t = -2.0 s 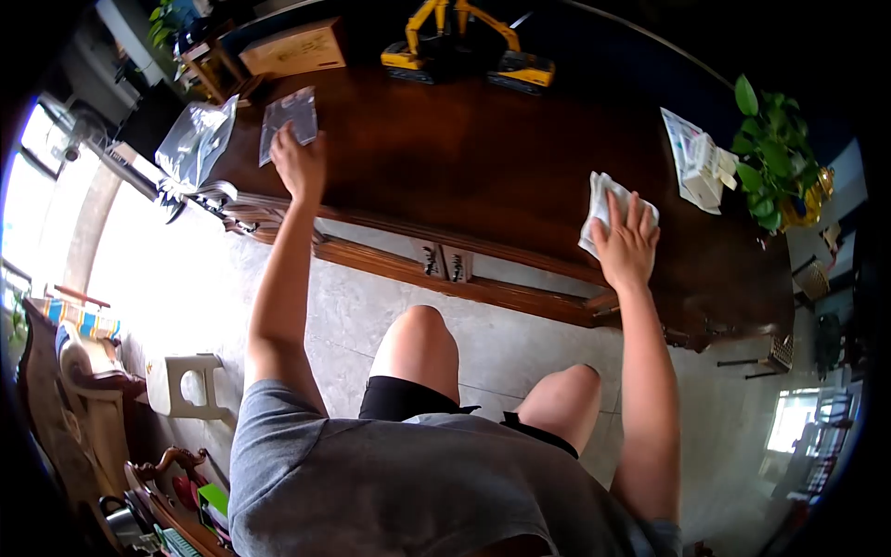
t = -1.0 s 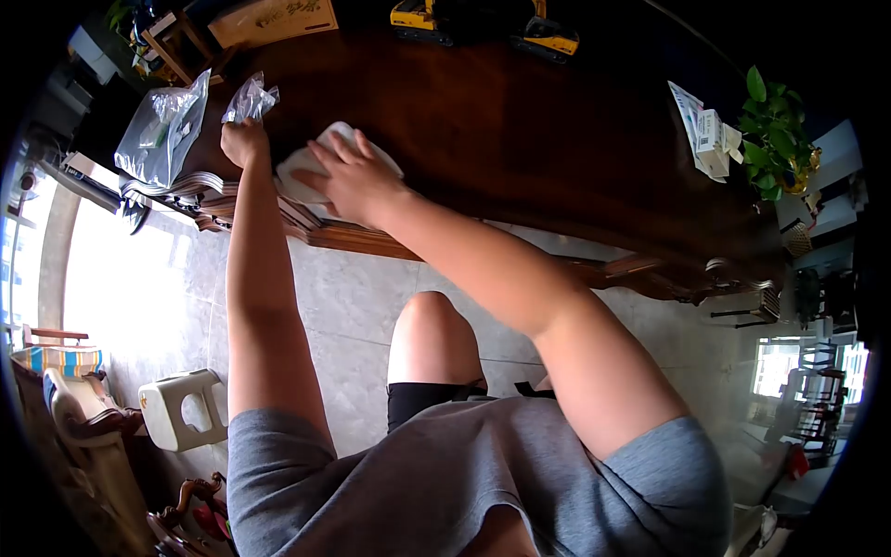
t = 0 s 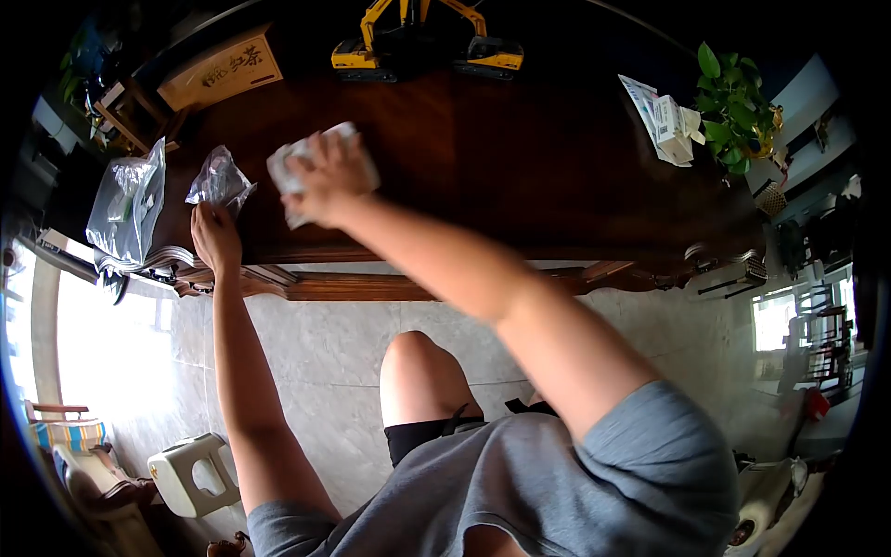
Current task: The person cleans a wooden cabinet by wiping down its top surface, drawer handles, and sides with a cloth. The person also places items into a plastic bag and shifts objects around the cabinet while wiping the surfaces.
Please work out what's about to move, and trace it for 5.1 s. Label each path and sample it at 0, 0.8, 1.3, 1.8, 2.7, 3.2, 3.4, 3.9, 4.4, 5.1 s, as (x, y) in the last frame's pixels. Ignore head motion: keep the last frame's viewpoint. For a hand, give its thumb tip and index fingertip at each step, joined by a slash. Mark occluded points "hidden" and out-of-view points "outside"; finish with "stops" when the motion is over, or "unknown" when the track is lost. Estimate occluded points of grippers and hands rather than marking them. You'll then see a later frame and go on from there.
white cleaning cloth: (320, 173) (474, 107) (389, 131) (301, 86) (263, 207) (628, 220) (676, 222) (679, 221) (678, 222) (494, 198)
small clear plastic bag: (220, 182) (218, 183) (214, 185) (211, 189) (199, 194) (207, 194) (217, 181) (634, 98) (634, 132) (634, 132)
left hand: (216, 206)/(214, 212) (218, 210)/(216, 215) (215, 207)/(212, 214) (215, 210)/(211, 215) (199, 216)/(199, 218) (201, 215)/(202, 220) (219, 193)/(211, 192) (629, 102)/(624, 96) (553, 140)/(548, 107) (389, 159)/(363, 132)
right hand: (287, 197)/(293, 156) (454, 105)/(460, 83) (365, 141)/(373, 109) (282, 98)/(299, 76) (252, 252)/(235, 212) (622, 257)/(622, 204) (672, 234)/(677, 207) (677, 229)/(677, 223) (678, 230)/(679, 222) (479, 225)/(466, 175)

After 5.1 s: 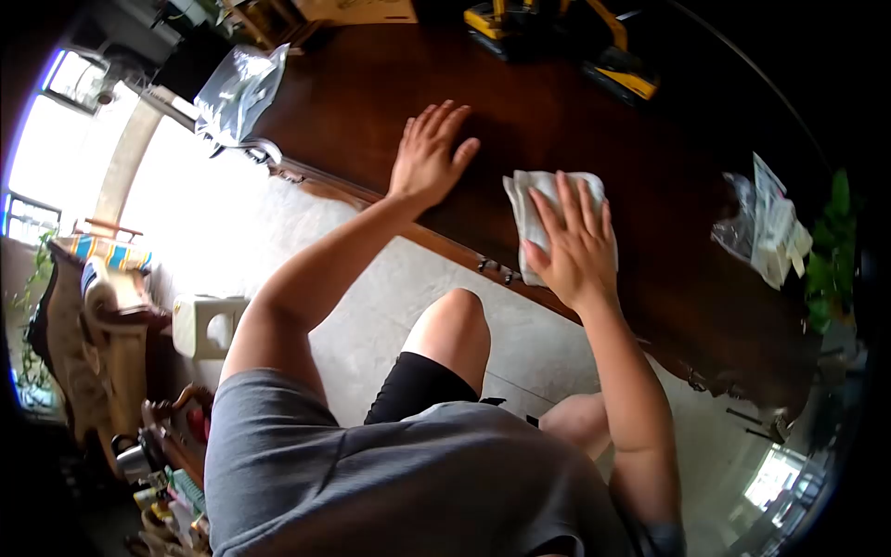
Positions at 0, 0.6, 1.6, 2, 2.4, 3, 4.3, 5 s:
white cleaning cloth: (557, 223) (550, 198) (553, 196) (529, 187) (336, 146) (273, 122) stops
large clear zip bag with green packet inside: (239, 92) (239, 92) (239, 92) (239, 92) (239, 92) (239, 92) (201, 81) (186, 92)
left hand: (476, 144)/(461, 108) (466, 133)/(441, 93) (463, 141)/(453, 105) (357, 148)/(361, 113) (204, 280)/(210, 265) (205, 203)/(208, 188) (170, 122)/(176, 124) (128, 147)/(133, 145)
right hand: (531, 241)/(540, 189) (526, 230)/(534, 186) (527, 226)/(535, 188) (499, 214)/(515, 176) (333, 191)/(319, 138) (273, 157)/(264, 119) (270, 109)/(285, 104) (219, 70)/(227, 80)

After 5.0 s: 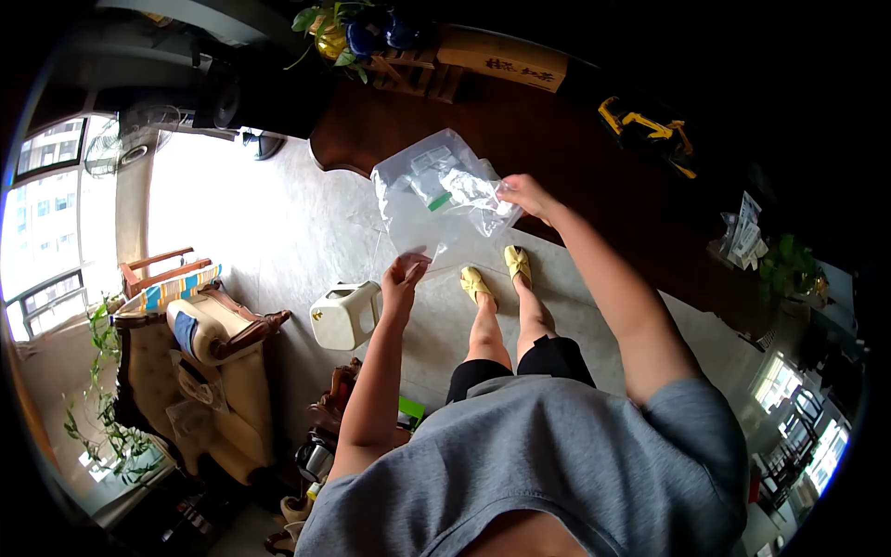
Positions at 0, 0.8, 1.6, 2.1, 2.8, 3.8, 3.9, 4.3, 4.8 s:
large clear zip bag with green packet inside: (443, 199) (596, 298) (653, 386) (634, 356) (626, 367) (606, 342) (610, 358) (617, 362) (604, 359)
left hand: (423, 263)/(424, 259) (512, 313)/(516, 311) (574, 291)/(612, 255) (561, 305)/(557, 288) (585, 359)/(603, 324) (556, 329)/(556, 310) (588, 365)/(594, 335) (616, 364)/(619, 354) (615, 355)/(623, 353)
right hand: (494, 195)/(492, 196) (665, 287)/(651, 288) (697, 402)/(700, 397) (704, 407)/(706, 401) (678, 401)/(682, 389) (656, 378)/(662, 361) (648, 380)/(653, 363) (635, 378)/(644, 359) (633, 354)/(642, 354)

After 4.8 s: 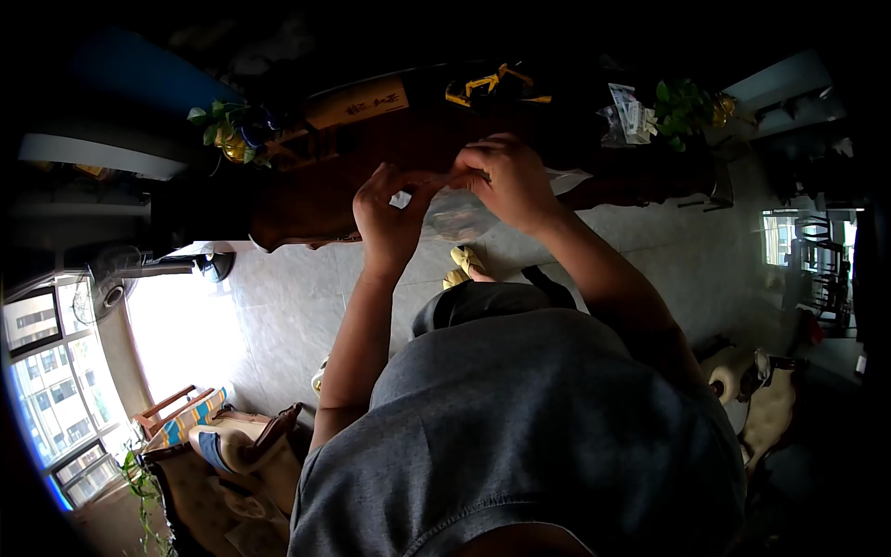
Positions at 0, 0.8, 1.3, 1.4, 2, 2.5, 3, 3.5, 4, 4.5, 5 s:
large clear zip bag with green packet inside: (458, 209) (458, 203) (455, 209) (461, 209) (455, 207) (452, 223) (467, 230) (509, 233) (598, 160) (641, 102) (608, 126)
left hand: (437, 186)/(435, 178) (439, 183)/(437, 178) (431, 193)/(426, 188) (440, 194)/(434, 191) (418, 191)/(418, 185) (423, 201)/(439, 202) (460, 226)/(461, 217) (500, 208)/(503, 204) (529, 131)/(532, 121) (563, 138)/(567, 132) (548, 162)/(552, 157)
right hand: (454, 181)/(460, 176) (457, 182)/(467, 174) (469, 184)/(477, 177) (465, 188)/(473, 184) (465, 189)/(474, 181) (452, 197)/(452, 194) (477, 221)/(475, 216) (540, 220)/(528, 198) (632, 165)/(623, 159) (654, 128)/(652, 122) (603, 172)/(603, 168)

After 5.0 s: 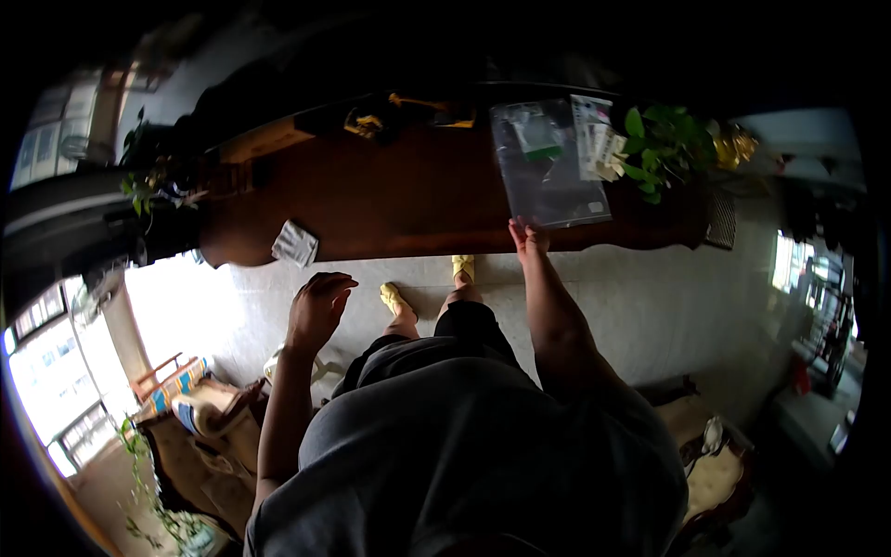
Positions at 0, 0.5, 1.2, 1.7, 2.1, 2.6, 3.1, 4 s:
white cleaning cloth: (295, 244) (295, 244) (295, 244) (295, 244) (289, 243) (233, 246) (289, 234) (324, 216)
large clear zip bag with green packet inside: (548, 162) (529, 162) stops
left hand: (344, 293)/(353, 284) (315, 323)/(319, 315) (234, 361)/(238, 356) (217, 346)/(220, 342) (233, 325)/(236, 321) (245, 317)/(247, 314) (217, 243)/(206, 244) (217, 241)/(208, 242)
right hand: (526, 224)/(533, 215) (510, 247)/(516, 242) (315, 297)/(313, 285) (315, 266)/(313, 246) (287, 254)/(285, 232) (232, 265)/(222, 250) (286, 251)/(282, 234) (322, 232)/(320, 211)

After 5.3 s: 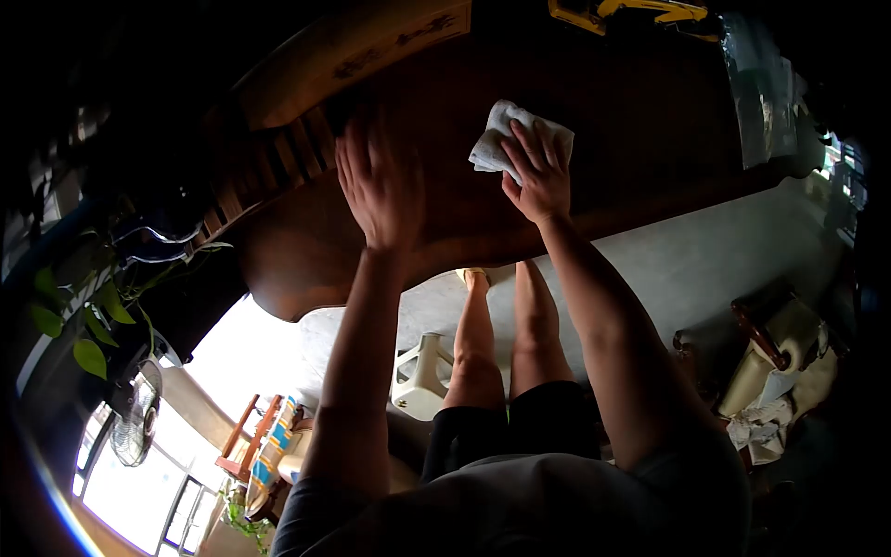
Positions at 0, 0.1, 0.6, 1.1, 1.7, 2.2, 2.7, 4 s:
white cleaning cloth: (519, 141) (521, 141) (522, 144) (516, 155) (520, 139) (518, 139) (427, 25) (389, 105)
long wooden tea box: (359, 56) (359, 56) (359, 51) (447, 93) (401, 276) (342, 269) (336, 261) (332, 261)
left hand: (412, 148)/(377, 108) (403, 86)/(355, 53) (384, 53)/(343, 9) (438, 111)/(441, 53) (410, 288)/(398, 256) (353, 279)/(325, 256) (353, 261)/(320, 239) (342, 261)/(320, 240)
right hand: (508, 172)/(504, 141) (507, 173)/(504, 141) (508, 176)/(504, 140) (507, 178)/(502, 142) (510, 173)/(502, 140) (508, 175)/(499, 140) (406, 47)/(407, 15) (388, 137)/(360, 120)

